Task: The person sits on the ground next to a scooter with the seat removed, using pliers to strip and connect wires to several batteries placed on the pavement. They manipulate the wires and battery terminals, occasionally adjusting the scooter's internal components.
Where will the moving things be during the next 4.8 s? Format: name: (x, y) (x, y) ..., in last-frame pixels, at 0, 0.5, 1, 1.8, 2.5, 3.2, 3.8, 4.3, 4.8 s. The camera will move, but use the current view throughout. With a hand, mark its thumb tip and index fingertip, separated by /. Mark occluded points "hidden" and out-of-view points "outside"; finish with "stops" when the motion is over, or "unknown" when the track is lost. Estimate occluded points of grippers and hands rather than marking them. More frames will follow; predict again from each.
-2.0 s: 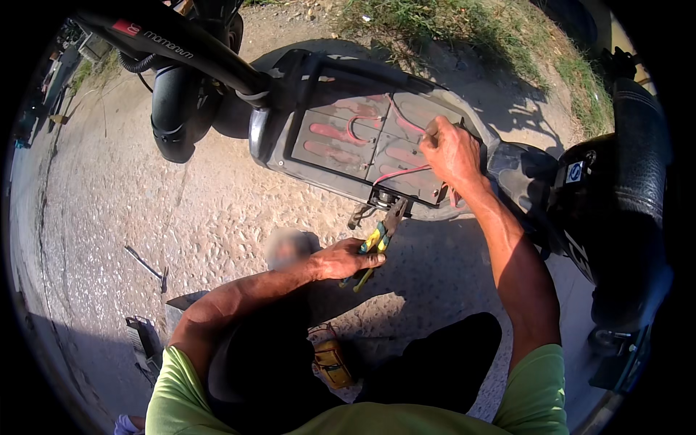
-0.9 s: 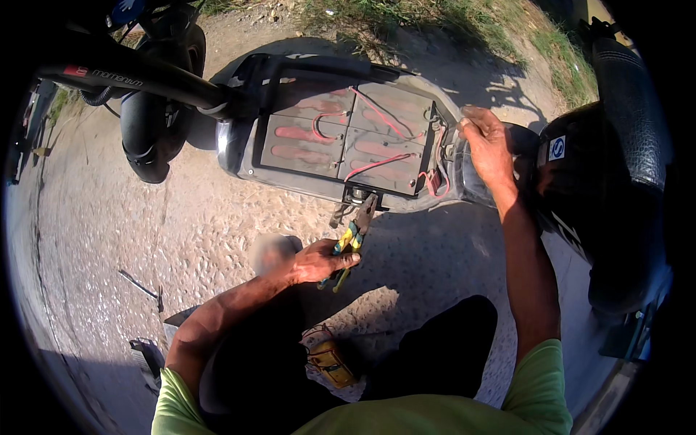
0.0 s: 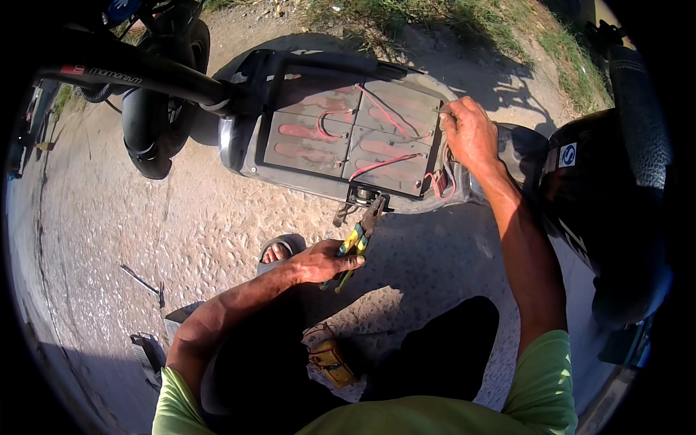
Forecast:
yellow and green pliers: (360, 235) (363, 222) (420, 152) (416, 133) (415, 132) (413, 130) (418, 134) (415, 138) (416, 141)
left hand: (365, 261)/(352, 262) (372, 251)/(358, 250) (427, 159)/(422, 181) (421, 136)/(416, 155) (421, 145)/(414, 154) (422, 137)/(417, 161) (425, 143)/(416, 162) (420, 145)/(416, 165) (421, 147)/(421, 168)

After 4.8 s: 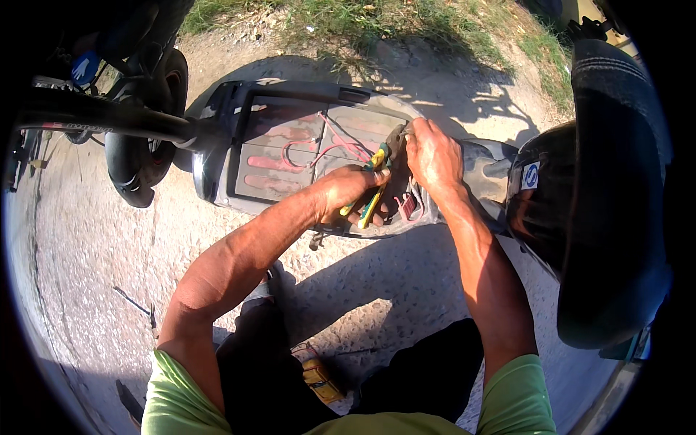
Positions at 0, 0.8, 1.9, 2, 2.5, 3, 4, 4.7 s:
yellow and green pliers: (381, 165) (348, 227) (357, 223) (368, 219) (381, 219) (397, 251) (400, 219) (394, 197)
thin black wire: (407, 137) (407, 135) (403, 144) (419, 143) (421, 148) (409, 142) stops
left hand: (385, 171)/(388, 191) (354, 239)/(355, 248) (363, 235)/(358, 251) (372, 227)/(373, 243) (385, 250)/(392, 239) (397, 296)/(396, 273) (376, 158)/(376, 151) (383, 153)/(381, 156)
right hand: (412, 137)/(420, 133) (410, 136)/(417, 130) (402, 148)/(404, 143) (423, 137)/(424, 131) (431, 147)/(428, 136) (399, 287)/(391, 280) (421, 249)/(396, 214) (418, 210)/(393, 201)

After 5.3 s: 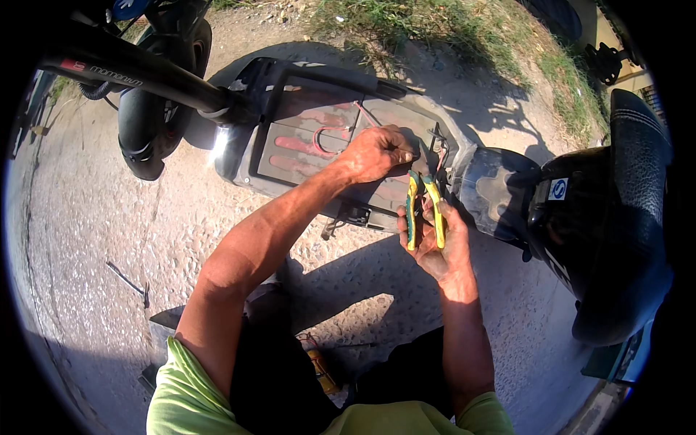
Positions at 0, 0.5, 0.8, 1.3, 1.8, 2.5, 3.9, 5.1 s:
yellow and green pliers: (423, 189) (425, 192) (425, 199) (418, 231) (394, 232) (366, 227) (343, 192) (345, 190)
red battery wire: (386, 133) (387, 133) (387, 145) (329, 96) (345, 120) stops
left hand: (411, 158)/(409, 158) (410, 160)/(409, 159) (395, 148)/(393, 153) (326, 96)/(334, 98) (320, 105)/(311, 97) (331, 156)/(324, 149) (330, 135)/(327, 139) (329, 137)/(326, 139)
right hand: (443, 202)/(420, 200) (447, 200)/(416, 203) (449, 214)/(414, 213) (416, 259)/(412, 246) (394, 272)/(392, 252) (368, 263)/(365, 243) (356, 211)/(339, 202) (357, 207)/(339, 198)

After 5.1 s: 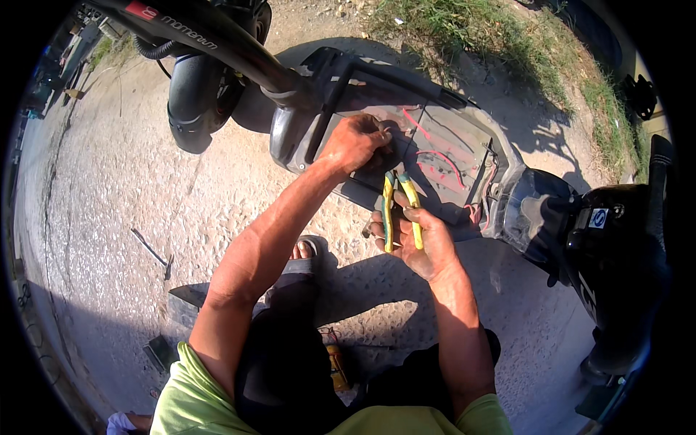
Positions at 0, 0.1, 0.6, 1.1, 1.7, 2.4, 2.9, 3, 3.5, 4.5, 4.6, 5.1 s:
yellow and green pliers: (397, 190) (399, 190) (401, 189) (410, 269) (386, 294) stops
red battery wire: (444, 157) (444, 157) (444, 157) (444, 157) (444, 157) (458, 87) (474, 96) (470, 96) (409, 161) (424, 109) (447, 138) (467, 149)
short black battery wire: (389, 137) (389, 136) (389, 137) (396, 131) (406, 130) (409, 106) (416, 118) (412, 112) (427, 107) hidden hidden hidden
left hand: (388, 136)/(384, 138) (388, 136)/(384, 139) (388, 135)/(384, 139) (390, 136)/(381, 136) (404, 128)/(400, 130) (405, 108)/(401, 126) (412, 117)/(409, 135) (409, 111)/(407, 129) (426, 101)/(415, 115) (394, 93)/(363, 103) (394, 90)/(366, 111) (452, 104)/(422, 100)
right hand: (408, 209)/(390, 197) (411, 201)/(390, 201) (427, 192)/(399, 204) (426, 281)/(412, 283) (432, 205)/(437, 188) (421, 101)/(423, 111) (437, 98)/(428, 109) (435, 99)/(426, 107) (413, 128)/(414, 118) (416, 105)/(417, 121) (418, 106)/(420, 124) (442, 106)/(429, 112)

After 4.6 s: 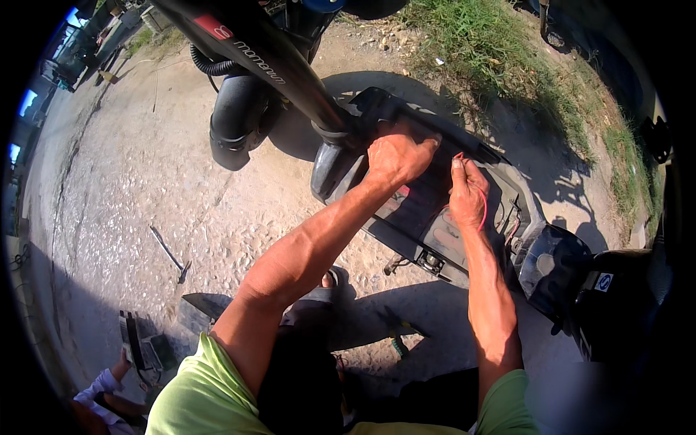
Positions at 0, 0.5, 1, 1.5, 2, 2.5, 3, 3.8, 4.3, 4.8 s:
metal T-handle socket wrench: (167, 251) (167, 251) (167, 251) (167, 251) (167, 251) (167, 251) (167, 251) (167, 251) (168, 253) (218, 249)
red battery wire: (478, 191) (496, 203) (496, 190) (498, 173) (500, 174) (500, 181) (495, 176) (501, 172) (499, 167) (498, 185)
left hand: (437, 140)/(406, 155) (489, 162)/(461, 152) (408, 168)/(389, 147) (361, 206)/(357, 192) (350, 261)/(350, 252) (368, 297)/(371, 288) (351, 269)/(352, 260) (200, 271)/(191, 260) (201, 269)/(197, 262) (234, 260)/(234, 263)
right hand: (456, 157)/(455, 175) (478, 160)/(465, 163) (470, 153)/(456, 165) (476, 152)/(463, 158) (469, 147)/(456, 152) (463, 155)/(455, 160) (469, 148)/(458, 158) (480, 149)/(470, 155) (482, 149)/(471, 155) (470, 151)/(460, 160)

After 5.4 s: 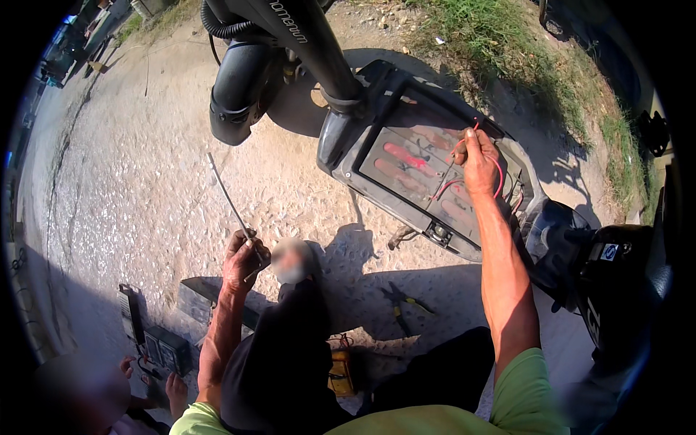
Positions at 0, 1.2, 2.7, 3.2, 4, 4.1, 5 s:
metal T-handle socket wrench: (237, 214) (352, 152) (344, 155) (347, 149) (350, 155) (348, 163) (316, 175)
red battery wire: (498, 166) (490, 166) (498, 170) (496, 177) (498, 182) (500, 183) (493, 182)
left hand: (250, 242)/(253, 235) (330, 166)/(336, 154) (363, 140)/(362, 132) (363, 145)/(359, 137) (365, 153)/(361, 144) (358, 164)/(354, 156) (411, 154)/(445, 105)
right hand: (469, 129)/(462, 145) (464, 127)/(456, 143) (476, 131)/(463, 142) (482, 140)/(468, 149) (487, 147)/(473, 156) (487, 146)/(474, 154) (479, 144)/(464, 153)

